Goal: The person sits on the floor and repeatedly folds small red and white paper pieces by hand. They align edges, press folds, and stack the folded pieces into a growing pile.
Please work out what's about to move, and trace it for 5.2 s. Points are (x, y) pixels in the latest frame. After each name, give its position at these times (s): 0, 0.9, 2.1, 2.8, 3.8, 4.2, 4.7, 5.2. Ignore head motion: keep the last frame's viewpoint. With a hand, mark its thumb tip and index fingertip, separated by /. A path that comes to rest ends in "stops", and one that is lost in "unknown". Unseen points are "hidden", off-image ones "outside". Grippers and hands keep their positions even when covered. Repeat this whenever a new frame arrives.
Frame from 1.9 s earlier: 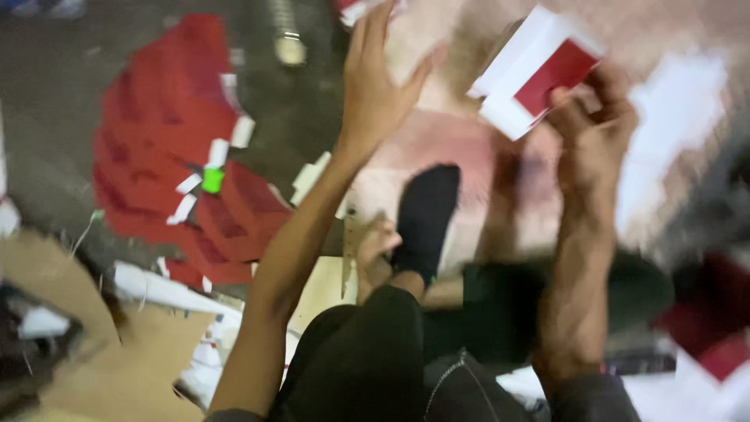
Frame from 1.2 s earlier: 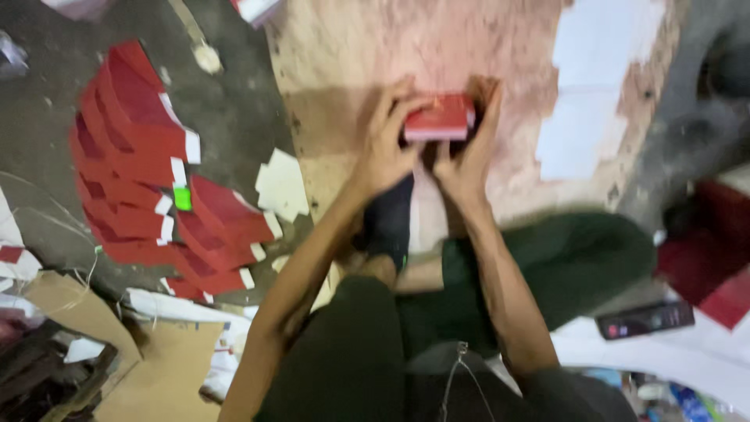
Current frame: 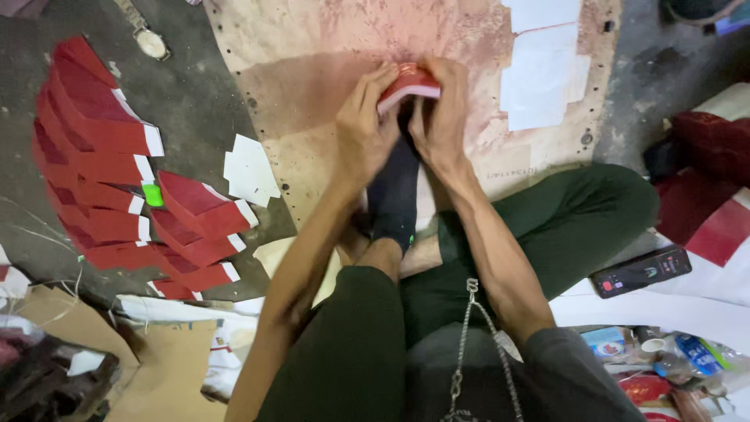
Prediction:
stack of red and white paper blanks: (408, 87) (430, 122) (435, 118) (466, 119) (493, 109) (487, 112) (482, 88) (490, 94)
left hand: (397, 98)/(390, 67) (416, 123)/(415, 112) (438, 132)/(424, 124) (475, 135)/(466, 115) (494, 119)/(487, 95) (468, 136)/(465, 91) (453, 152)/(474, 134) (475, 144)/(497, 115)
right hand: (423, 94)/(434, 60) (427, 140)/(438, 117) (466, 126)/(473, 122) (495, 132)/(525, 123) (513, 117)/(531, 111) (497, 119)/(552, 100) (507, 110)/(556, 71) (510, 122)/(563, 80)

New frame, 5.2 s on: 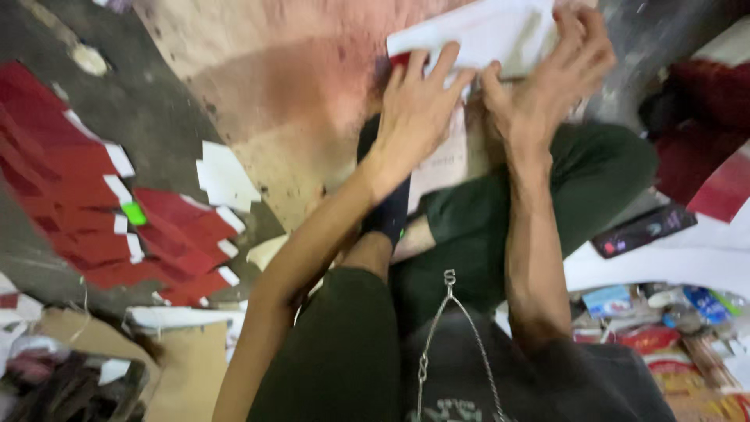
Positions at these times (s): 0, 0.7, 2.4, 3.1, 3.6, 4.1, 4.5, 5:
dark round pounding stone: hidden hidden hidden (538, 53) (511, 21) (584, 40) (512, 53) (570, 88)
left hand: (452, 111)/(471, 76) (449, 98)/(471, 52) (470, 119)/(487, 84) (458, 104)/(426, 20) (452, 98)/(432, 17) (423, 100)/(466, 64) (431, 103)/(472, 69) (444, 120)/(429, 39)
right hand: (490, 79)/(544, 20) (483, 63)/(547, 4) (667, 25)/outside (528, 69)/(549, 24) (504, 35)/outside (540, 58)/(575, 21) (509, 85)/(542, 50) (528, 97)/(579, 57)

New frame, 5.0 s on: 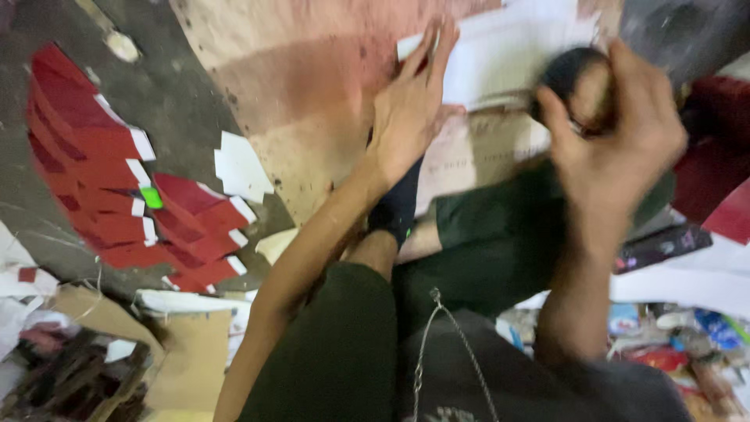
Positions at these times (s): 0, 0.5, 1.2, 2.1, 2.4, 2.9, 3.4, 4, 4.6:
stack of red and white paper blanks: (490, 59) (490, 59) (490, 59) (490, 59) (490, 59) (490, 59) (490, 59) (492, 60) (507, 61)
dark round pounding stone: (579, 91) (487, 82) (545, 17) (551, 43) (504, 40) (542, 106) (555, 41) outside outside
left hand: (451, 120)/(438, 37) (446, 89)/outside (446, 100)/(479, 75) (443, 99)/(484, 66) (455, 106)/(446, 21) (454, 95)/(463, 7) (454, 92)/(491, 62) (438, 84)/(456, 43) outside
right hand: (536, 99)/(589, 60) (476, 71)/(501, 17) (523, 55)/(552, 13) (548, 63)/(574, 27) (491, 86)/(536, 37) (518, 93)/(559, 49) (533, 41)/(604, 6) (685, 15)/(720, 7) (492, 106)/(557, 18)

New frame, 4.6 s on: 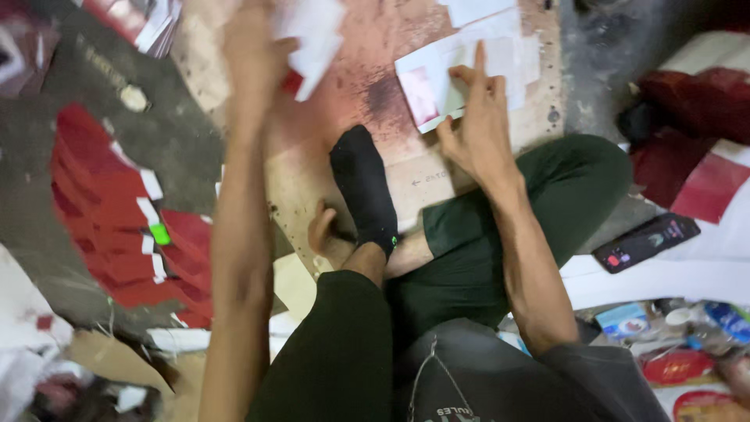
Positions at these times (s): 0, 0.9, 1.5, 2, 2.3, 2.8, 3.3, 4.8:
stack of red and white paper blanks: (451, 80) (494, 127) (384, 144) (278, 87) (291, 99) (304, 92) (288, 99) (256, 79)
stack of red and white paper blanks: (307, 41) (252, 58) stops
pile of folded red and white papers: hidden hidden hidden (372, 92) (368, 90) (359, 87) (351, 83) hidden
left hand: (300, 35)/(285, 13) (415, 91)/(360, 48) (376, 152)/(369, 121) (339, 162)/(334, 113) (339, 143)/(323, 98) (340, 141)/(329, 112) (341, 130)/(332, 112) (336, 126)/(328, 112)
right hand: (447, 118)/(480, 41) (463, 105)/(483, 82) (405, 133)/(418, 126) (432, 159)/(438, 157) (427, 112)/(416, 118) (408, 138)/(403, 124) (393, 125)/(392, 98) (387, 129)/(389, 112)

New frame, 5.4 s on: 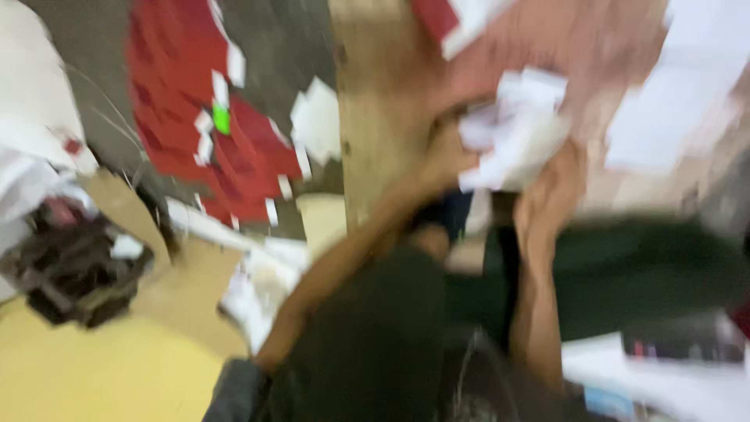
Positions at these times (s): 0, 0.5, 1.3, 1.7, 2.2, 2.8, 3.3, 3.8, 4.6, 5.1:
stack of red and white paper blanks: (511, 147) (507, 138) (532, 74) (518, 128) (535, 122) (522, 106) (525, 123) (529, 114) (518, 119) (521, 116)
pile of folded red and white papers: (533, 91) (533, 80) (541, 129) (544, 85) (559, 86) (547, 79) (538, 74) (541, 58) (540, 65) (543, 60)
left hand: (485, 119)/(482, 99) (504, 123)/(495, 89) (500, 100)/(507, 68) (485, 82)/(488, 62) (519, 115)/(515, 79) (488, 134)/(491, 107) (501, 129)/(499, 101) (501, 112)/(494, 87) (517, 95)/(508, 69) (522, 98)/(513, 74)
right hand: (560, 160)/(570, 136) (544, 131)/(548, 124) (555, 137)/(562, 119) (564, 148)/(571, 130) (576, 108)/(575, 86) (546, 157)/(554, 134) (547, 153)/(550, 137) (551, 143)/(558, 121) (560, 129)/(569, 103) (555, 141)/(567, 113)

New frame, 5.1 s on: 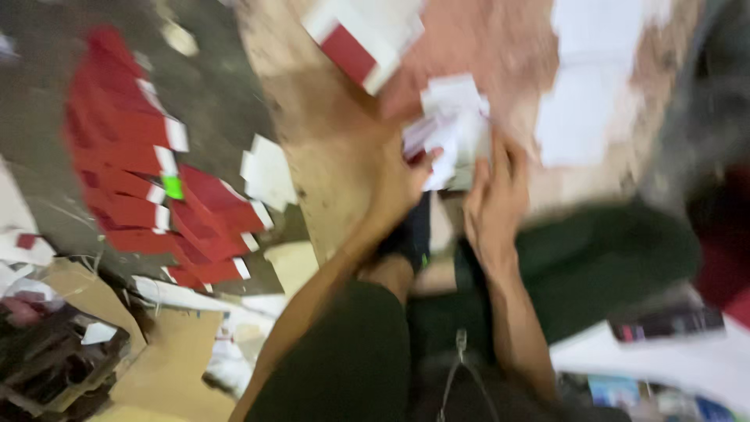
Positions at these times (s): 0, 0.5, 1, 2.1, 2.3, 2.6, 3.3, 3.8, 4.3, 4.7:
stack of red and white paper blanks: (445, 150) (444, 145) (445, 138) (447, 159) (419, 134) (416, 130) (364, 127) (411, 113) (436, 136) (437, 173)
pile of folded red and white papers: (455, 100) (450, 93) (450, 93) (462, 113) (469, 113) (464, 145) (458, 150) (472, 144) (467, 149) (454, 118)
left hand: (441, 136)/(429, 116) (432, 156)/(426, 150) (410, 155)/(406, 124) (415, 149)/(408, 120) (393, 153)/(391, 129) (386, 152)/(390, 133) (353, 153)/(343, 125) (393, 145)/(395, 130) (406, 165)/(396, 135) (413, 145)/(404, 117)
right hand: (481, 167)/(484, 142) (464, 161)/(474, 155) (494, 282)/(484, 257) (470, 167)/(476, 155) (465, 190)/(469, 172) (461, 179)/(462, 155) (469, 152)/(485, 124) (458, 193)/(480, 169) (464, 178)/(470, 160) (466, 168)/(471, 145)

